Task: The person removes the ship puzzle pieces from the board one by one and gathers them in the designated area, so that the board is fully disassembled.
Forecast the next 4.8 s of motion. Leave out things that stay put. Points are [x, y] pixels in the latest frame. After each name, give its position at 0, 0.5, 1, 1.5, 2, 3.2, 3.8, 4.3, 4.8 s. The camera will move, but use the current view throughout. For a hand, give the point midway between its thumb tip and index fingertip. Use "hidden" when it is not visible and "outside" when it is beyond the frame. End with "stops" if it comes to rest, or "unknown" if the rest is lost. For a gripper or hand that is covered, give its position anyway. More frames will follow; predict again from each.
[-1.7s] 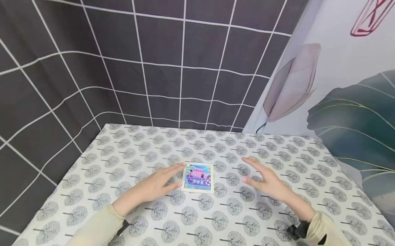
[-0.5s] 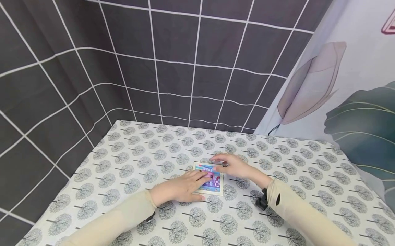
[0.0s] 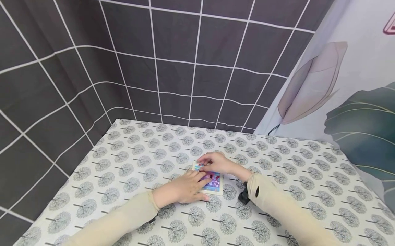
turquoise and white corner puzzle piece: [197, 167] [197, 168] [197, 168] [197, 168] [197, 167] [201, 165] [213, 167] [222, 169] [226, 169]
right hand: [201, 167] [200, 169] [200, 168] [200, 169] [201, 168] [202, 165] [215, 168] [224, 170] [229, 171]

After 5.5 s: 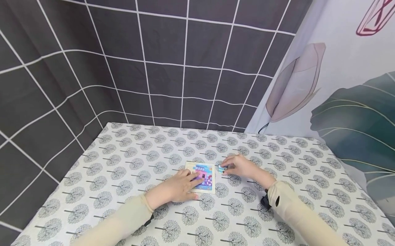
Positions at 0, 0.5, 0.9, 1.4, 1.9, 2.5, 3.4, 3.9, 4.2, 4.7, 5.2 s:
left hand: [204, 189] [204, 189] [203, 188] [203, 189] [203, 189] [203, 189] [203, 189] [203, 188] [209, 185] [210, 182] [207, 189]
right hand: [224, 172] [225, 172] [224, 170] [216, 165] [204, 165] [201, 170] stops

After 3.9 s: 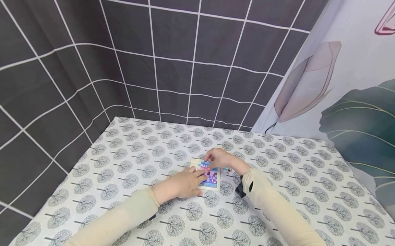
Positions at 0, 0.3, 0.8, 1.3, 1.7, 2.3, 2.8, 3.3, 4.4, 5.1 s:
blue puzzle piece with white ship windows: [205, 165] [204, 164] [205, 162] [206, 164] [207, 165] [223, 164] [233, 166] [241, 168] stops
left hand: [208, 186] [215, 183] [215, 180] [211, 186] [209, 188] stops
right hand: [208, 167] [208, 166] [208, 166] [207, 167] [207, 166] [223, 166] [233, 168] [243, 171] [243, 172] [234, 168]

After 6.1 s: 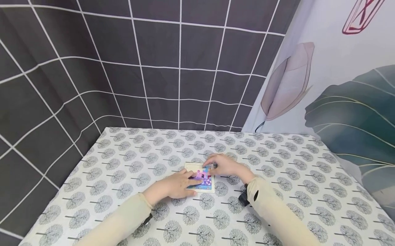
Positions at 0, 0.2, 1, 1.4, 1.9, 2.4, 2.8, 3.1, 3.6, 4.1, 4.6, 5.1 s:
sky-blue corner puzzle piece: [207, 169] [207, 169] [208, 169] [207, 169] [207, 168] [207, 168] [207, 169] [209, 171] [219, 171] [232, 170] [240, 171] [243, 171]
right hand: [208, 171] [208, 172] [208, 174] [207, 173] [207, 172] [208, 172] [209, 173] [210, 173] [221, 173] [234, 171] [241, 173] [246, 172]

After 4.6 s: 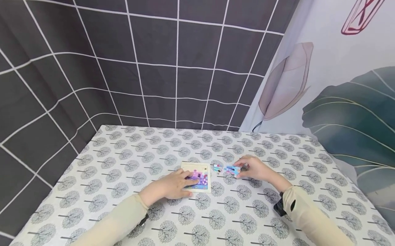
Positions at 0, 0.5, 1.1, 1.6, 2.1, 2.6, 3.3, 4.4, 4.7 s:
sky-blue corner puzzle piece: [236, 171] [240, 171] stops
right hand: [238, 173] [242, 172] [247, 171] [246, 172] [246, 174] [246, 173] [249, 165] [208, 164] [198, 170]

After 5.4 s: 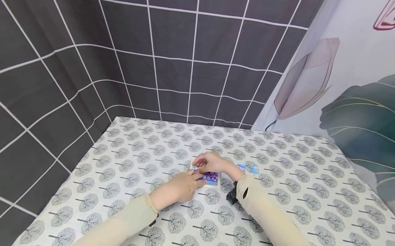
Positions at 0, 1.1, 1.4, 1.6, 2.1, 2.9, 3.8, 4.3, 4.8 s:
purple edge puzzle piece: [196, 170] [196, 169] [197, 170] [197, 169] [200, 168] [210, 171] [223, 174] [229, 176] [231, 177]
right hand: [198, 170] [198, 171] [199, 171] [198, 171] [200, 170] [211, 172] [223, 176] [229, 178] [230, 180]

